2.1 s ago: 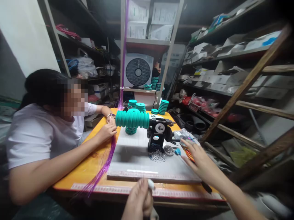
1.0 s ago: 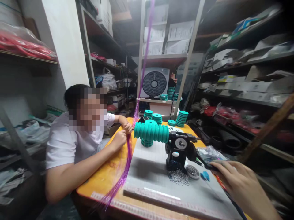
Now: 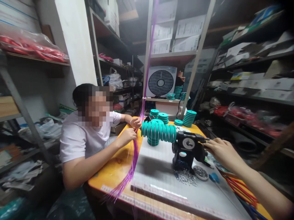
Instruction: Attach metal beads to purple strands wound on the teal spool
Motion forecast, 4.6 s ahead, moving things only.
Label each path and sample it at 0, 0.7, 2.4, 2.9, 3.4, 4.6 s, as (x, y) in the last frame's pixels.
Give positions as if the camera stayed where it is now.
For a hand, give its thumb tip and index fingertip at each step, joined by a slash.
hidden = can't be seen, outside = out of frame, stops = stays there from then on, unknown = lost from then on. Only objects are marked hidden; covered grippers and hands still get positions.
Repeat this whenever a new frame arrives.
black crank handle of the winding machine: (205, 141) (209, 157) (217, 153) (208, 157) (218, 147) (217, 148)
left hand: (141, 132)/(138, 138) (80, 183)/(82, 192) (118, 158)/(122, 163) (87, 163)/(90, 167) (119, 172)/(123, 177) (98, 148)/(99, 150)
right hand: (203, 147)/(202, 146) (205, 159)/(205, 160) (226, 156)/(221, 151) (206, 162)/(206, 164) (222, 151)/(217, 146) (226, 153)/(217, 148)

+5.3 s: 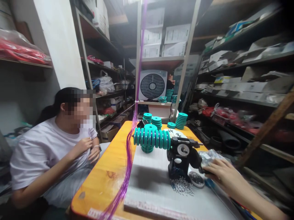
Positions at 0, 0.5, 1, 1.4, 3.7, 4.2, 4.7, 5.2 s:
black crank handle of the winding machine: (205, 170) (209, 150) (202, 155) (202, 160) (214, 172) (199, 145) (210, 175) (208, 146)
left hand: (100, 143)/(97, 151) (86, 155)/(93, 154) (119, 175)/(123, 182) (122, 191)/(126, 187) unknown
right hand: (206, 175)/(203, 171) (214, 156)/(210, 150) (198, 158)/(198, 159) (199, 163)/(200, 164) (226, 180)/(214, 169) (199, 149)/(198, 149) (217, 179)/(209, 172) (211, 150)/(206, 144)

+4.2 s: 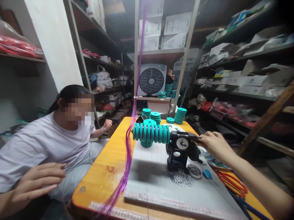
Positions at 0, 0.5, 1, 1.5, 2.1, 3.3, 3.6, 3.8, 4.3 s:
black crank handle of the winding machine: (198, 139) (208, 167) (206, 139) (201, 152) (213, 162) (213, 156) (210, 147) (207, 140) (199, 141)
left hand: (44, 177)/(59, 166) (44, 176)/(62, 168) (52, 171)/(70, 166) (64, 161)/(81, 154) (64, 157)/(82, 156) (69, 157)/(80, 157) (67, 159)/(80, 156) (71, 155)/(80, 155) (67, 157)/(81, 154)
right hand: (198, 142)/(197, 143) (215, 171)/(207, 164) (210, 142)/(204, 137) (198, 153)/(197, 155) (223, 170)/(213, 159) (222, 164)/(214, 155) (217, 153)/(211, 147) (207, 144)/(205, 139) (199, 146)/(195, 147)

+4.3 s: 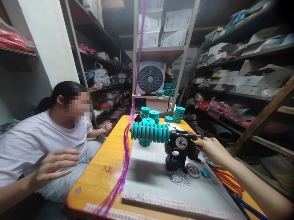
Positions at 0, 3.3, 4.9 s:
black crank handle of the winding machine: (197, 140) (208, 141) (199, 136)
left hand: (61, 156)/(76, 154) outside outside
right hand: (198, 145)/(193, 146) (211, 144)/(208, 139) (198, 141)/(197, 141)

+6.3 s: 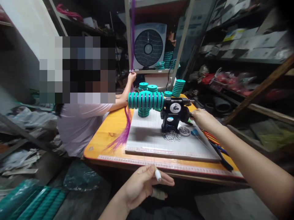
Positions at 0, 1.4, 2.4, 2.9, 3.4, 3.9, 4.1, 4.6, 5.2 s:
black crank handle of the winding machine: (192, 115) (195, 124) (199, 124) (198, 123) (196, 121) (194, 119) stops
left hand: (155, 164)/(168, 180) (161, 124)/(160, 133) (160, 109)/(159, 118) (158, 107)/(159, 118) (152, 104)/(153, 112) (154, 90)/(160, 88) (157, 87)/(161, 89) (157, 84)/(158, 91) (156, 85)/(158, 91)
right hand: (191, 117)/(192, 120) (197, 127)/(190, 124) (201, 128)/(195, 125) (163, 107)/(147, 100) (154, 105)/(149, 109) (156, 80)/(155, 84) (152, 78)/(152, 81) (162, 84)/(163, 82) (163, 102)/(165, 109)

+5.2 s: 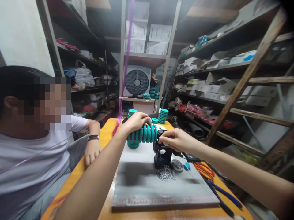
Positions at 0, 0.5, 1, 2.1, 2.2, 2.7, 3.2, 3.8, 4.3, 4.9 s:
left hand: (150, 118)/(151, 124) (149, 124)/(147, 126) unknown
right hand: (159, 139)/(161, 145) (166, 127)/(160, 133) (144, 156)/(140, 165) (152, 119)/(151, 122) (154, 119)/(153, 123) (155, 133)/(155, 137) (151, 151)/(150, 154) (152, 122)/(151, 124) (141, 152)/(139, 156) (151, 125)/(148, 124)

